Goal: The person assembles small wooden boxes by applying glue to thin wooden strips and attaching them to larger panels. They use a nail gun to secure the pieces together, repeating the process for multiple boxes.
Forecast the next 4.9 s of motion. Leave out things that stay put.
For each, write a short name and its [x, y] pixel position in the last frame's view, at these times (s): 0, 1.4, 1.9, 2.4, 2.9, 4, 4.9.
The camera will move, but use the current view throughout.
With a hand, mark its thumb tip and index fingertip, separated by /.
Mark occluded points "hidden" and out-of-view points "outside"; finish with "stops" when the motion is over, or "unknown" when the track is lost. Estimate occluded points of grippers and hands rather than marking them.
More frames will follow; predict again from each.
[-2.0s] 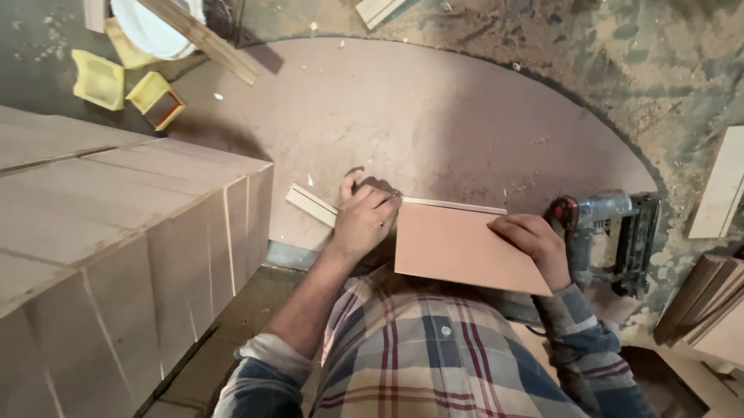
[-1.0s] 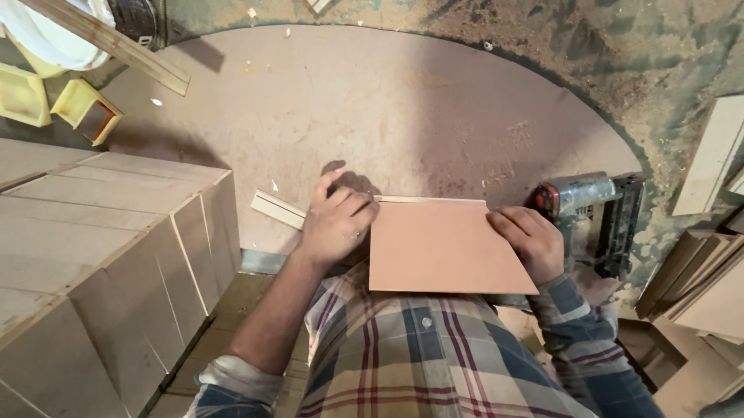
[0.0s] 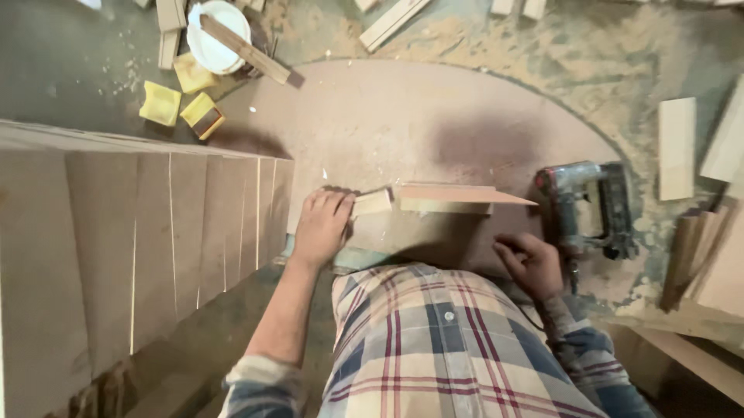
square brown MDF panel: [463, 194] [464, 153] [462, 167] [459, 176] [462, 181] hidden [445, 192]
grooved wooden strip: [366, 204] [540, 223] [466, 193] [461, 199] stops
pneumatic nail gun: [585, 207] [585, 207] [585, 207] [585, 207] [585, 207] [627, 162] [616, 180]
left hand: [350, 221]/[353, 197] [423, 161]/[423, 149] [412, 159]/[427, 147] [411, 161]/[426, 153] [411, 161]/[421, 159] [354, 196]/[356, 184] [409, 58]/[412, 48]
right hand: [500, 246]/[502, 237] [575, 250]/[576, 215] [520, 232]/[481, 209] [513, 230]/[478, 208] [517, 225]/[481, 203] [661, 163]/[692, 132] outside

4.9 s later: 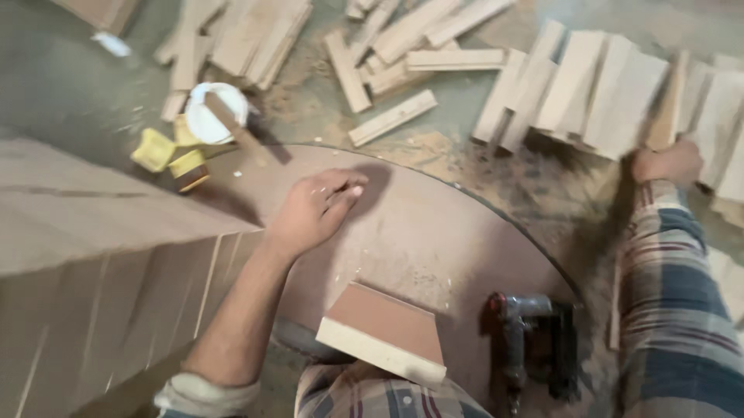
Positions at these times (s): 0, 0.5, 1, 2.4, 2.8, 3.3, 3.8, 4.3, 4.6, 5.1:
square brown MDF panel: [386, 323] [386, 323] [386, 323] [386, 323] [386, 323] hidden hidden hidden hidden [399, 312]
grooved wooden strip: [671, 102] [628, 229] [570, 282] [531, 375] [501, 301] [493, 302] [487, 296] [475, 303] [472, 300] [484, 301]
grooved wooden strip: hidden hidden [256, 36] [283, 293] [292, 289] [318, 277] [330, 269] [339, 261] [348, 255] [350, 257]
left hand: [354, 195]/[360, 184] [306, 117]/[298, 112] [264, 55]/[256, 45] [291, 304]/[283, 274] [309, 302]/[307, 275] [330, 296]/[329, 269] [339, 293]/[343, 264] [340, 283]/[347, 259] [343, 275]/[348, 252] [341, 274]/[350, 254]
right hand: [654, 141]/[688, 135] [607, 237]/[604, 238] [548, 276]/[561, 271] [495, 348]/[507, 334] [471, 304]/[484, 298] [465, 315]/[477, 307] [450, 303]/[456, 300] [445, 309]/[450, 305] stops

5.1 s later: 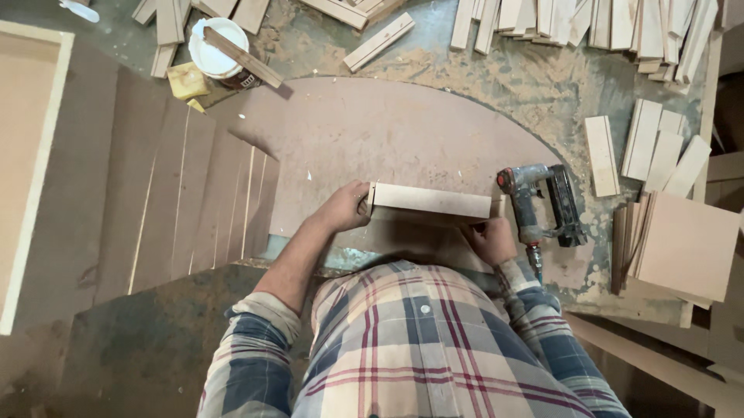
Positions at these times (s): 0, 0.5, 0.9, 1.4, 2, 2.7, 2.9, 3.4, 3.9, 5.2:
square brown MDF panel: [428, 215] [425, 215] [423, 216] [430, 182] [434, 165] [435, 165] [431, 168] [441, 160] [435, 152] [426, 159]
grooved wooden strip: [413, 218] [414, 218] [413, 222] [419, 227] [418, 183] [420, 170] [414, 173] [432, 170] [426, 169] [404, 165]
grooved wooden strip: [432, 201] [432, 200] [428, 202] [422, 143] [445, 172] [444, 168] [437, 165] [463, 173] [454, 173] [424, 163]
grooved wooden strip: [492, 210] [489, 211] [488, 210] [480, 195] [431, 225] hidden hidden hidden hidden hidden
grooved wooden strip: [371, 197] [372, 198] [370, 199] [378, 174] [433, 126] [435, 128] [431, 127] [442, 126] [434, 128] [424, 127]
pneumatic nail gun: [541, 203] [541, 203] [541, 203] [541, 203] [541, 203] [541, 203] [541, 203] [548, 187] [522, 227] [514, 266]
left hand: [365, 214]/[371, 195] [367, 211]/[372, 194] [366, 216]/[366, 178] [375, 207]/[380, 192] [407, 224]/[413, 213] [429, 230]/[431, 205] [432, 229]/[438, 216] [430, 226]/[437, 217] [433, 230]/[433, 225] [441, 229]/[438, 228]
right hand: [462, 225]/[464, 222] [459, 225]/[458, 218] [462, 225]/[468, 222] [470, 237]/[479, 212] [443, 223]/[463, 196] [459, 232]/[456, 211] [459, 228]/[455, 209] [514, 206]/[548, 175] [527, 215]/[524, 233] [528, 257]/[519, 287]

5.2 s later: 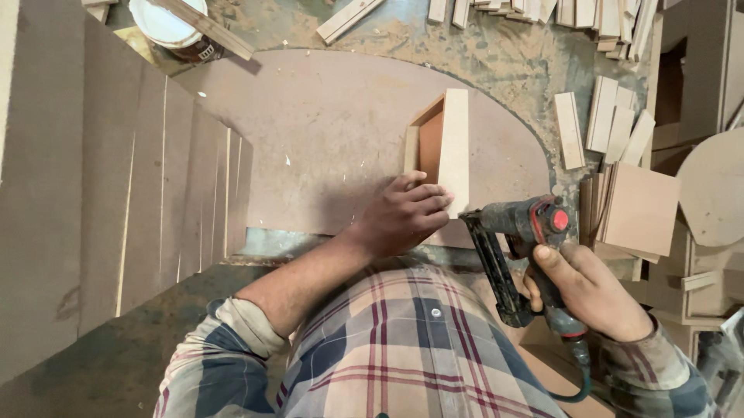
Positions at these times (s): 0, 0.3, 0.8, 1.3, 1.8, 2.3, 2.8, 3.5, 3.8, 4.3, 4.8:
square brown MDF panel: [430, 145] [432, 142] [433, 143] [431, 144] [430, 147] [430, 148] [431, 146] [423, 149] [414, 162] [373, 137] [382, 148]
grooved wooden strip: [410, 151] [410, 150] [408, 150] [406, 151] [405, 156] [404, 155] [406, 153] [405, 155] [416, 143] [429, 127] [409, 145]
grooved wooden strip: [455, 152] [457, 151] [458, 150] [458, 149] [457, 152] [457, 151] [458, 151] [448, 153] [391, 146] [314, 145] [370, 159]
grooved wooden strip: [428, 110] [428, 109] [427, 110] [424, 109] [424, 113] [424, 113] [426, 111] [421, 111] [414, 108] [365, 81] [371, 104]
pneumatic nail gun: [523, 255] [539, 251] [524, 253] [527, 252] [516, 255] [521, 252] [523, 254] [546, 240] [521, 186] [517, 203] [517, 203]
left hand: [445, 219]/[441, 218] [441, 219]/[441, 218] [442, 217]/[445, 215] [437, 218]/[453, 198] [440, 221]/[454, 178] [442, 215]/[455, 177] [441, 218]/[455, 179] [424, 215]/[439, 188] [401, 217]/[369, 161] [334, 193]/[327, 167] [398, 223]/[395, 185]
right hand: [539, 246]/[528, 276] [562, 242]/[544, 283] [542, 247]/[534, 288] [547, 244]/[536, 284] [534, 249]/[527, 286] [540, 245]/[533, 285] [539, 248]/[533, 288] [564, 228]/[552, 253] [502, 195]/[524, 182] [441, 189]/[438, 163] [425, 218]/[418, 193]

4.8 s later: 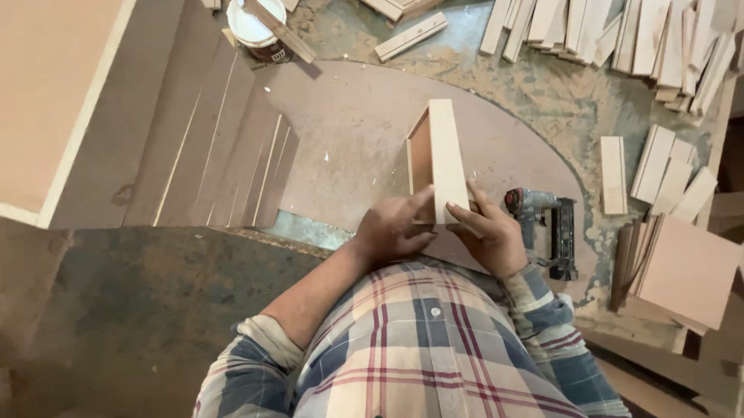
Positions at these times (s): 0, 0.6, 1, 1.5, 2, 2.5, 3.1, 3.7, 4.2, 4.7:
pneumatic nail gun: [543, 228] [541, 227] [537, 248] [540, 264] [524, 249] [535, 247] [525, 252] [518, 253] [513, 252] [542, 253]
left hand: [427, 230]/[429, 194] [438, 222]/[443, 215] [437, 221]/[435, 212] [443, 219]/[437, 214] [446, 219]/[442, 214] [448, 220]/[444, 213] [442, 222]/[448, 213] [443, 231]/[447, 185] stops
right hand: [452, 229]/[450, 202] [502, 226]/[528, 206] [527, 243]/[545, 243] [560, 256]/[537, 277] [541, 239]/[537, 278] [554, 237]/[544, 277] [545, 243]/[540, 279] [537, 246]/[534, 282] [530, 245]/[527, 277] [557, 245]/[553, 271]

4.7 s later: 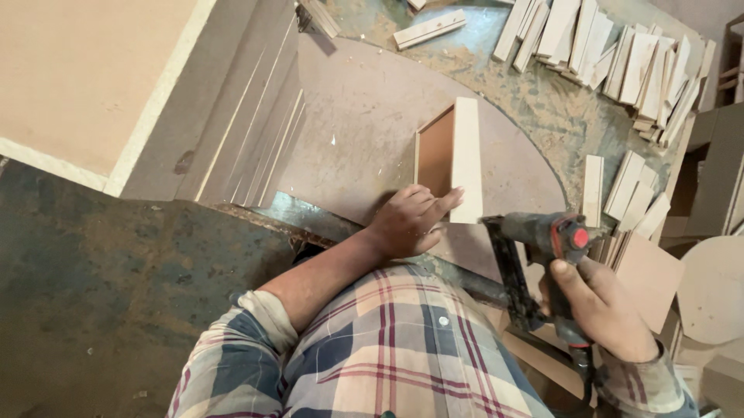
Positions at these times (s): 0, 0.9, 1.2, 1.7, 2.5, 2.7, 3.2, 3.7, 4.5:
square brown MDF panel: [436, 152] [433, 206] [432, 173] stops
grooved wooden strip: [467, 159] [452, 182] [450, 172] [448, 172] [449, 170] [451, 172] [447, 175] [448, 176] [452, 172]
grooved wooden strip: [416, 158] [422, 210] [418, 171] [415, 177] [422, 175] [423, 172] [419, 175] [415, 177] [411, 173]
pneumatic nail gun: [541, 267] [521, 247] [521, 247] [521, 247] [521, 247] [515, 245] [491, 272] [522, 286] [506, 277]
left hand: [441, 231]/[457, 188] [451, 172]/[474, 164] [424, 234]/[434, 195] [428, 240]/[432, 229] [427, 238]/[433, 232] [432, 236]/[432, 232] [429, 238]/[434, 231] [433, 240]/[434, 237] [438, 239]/[437, 237]
right hand: [556, 261]/[547, 286] [433, 238]/[443, 221] [445, 245]/[463, 219] [447, 240]/[450, 228] [453, 240]/[465, 220] [478, 247]/[524, 231] [498, 256]/[488, 279] [543, 281]/[530, 312] [520, 272]/[518, 310]

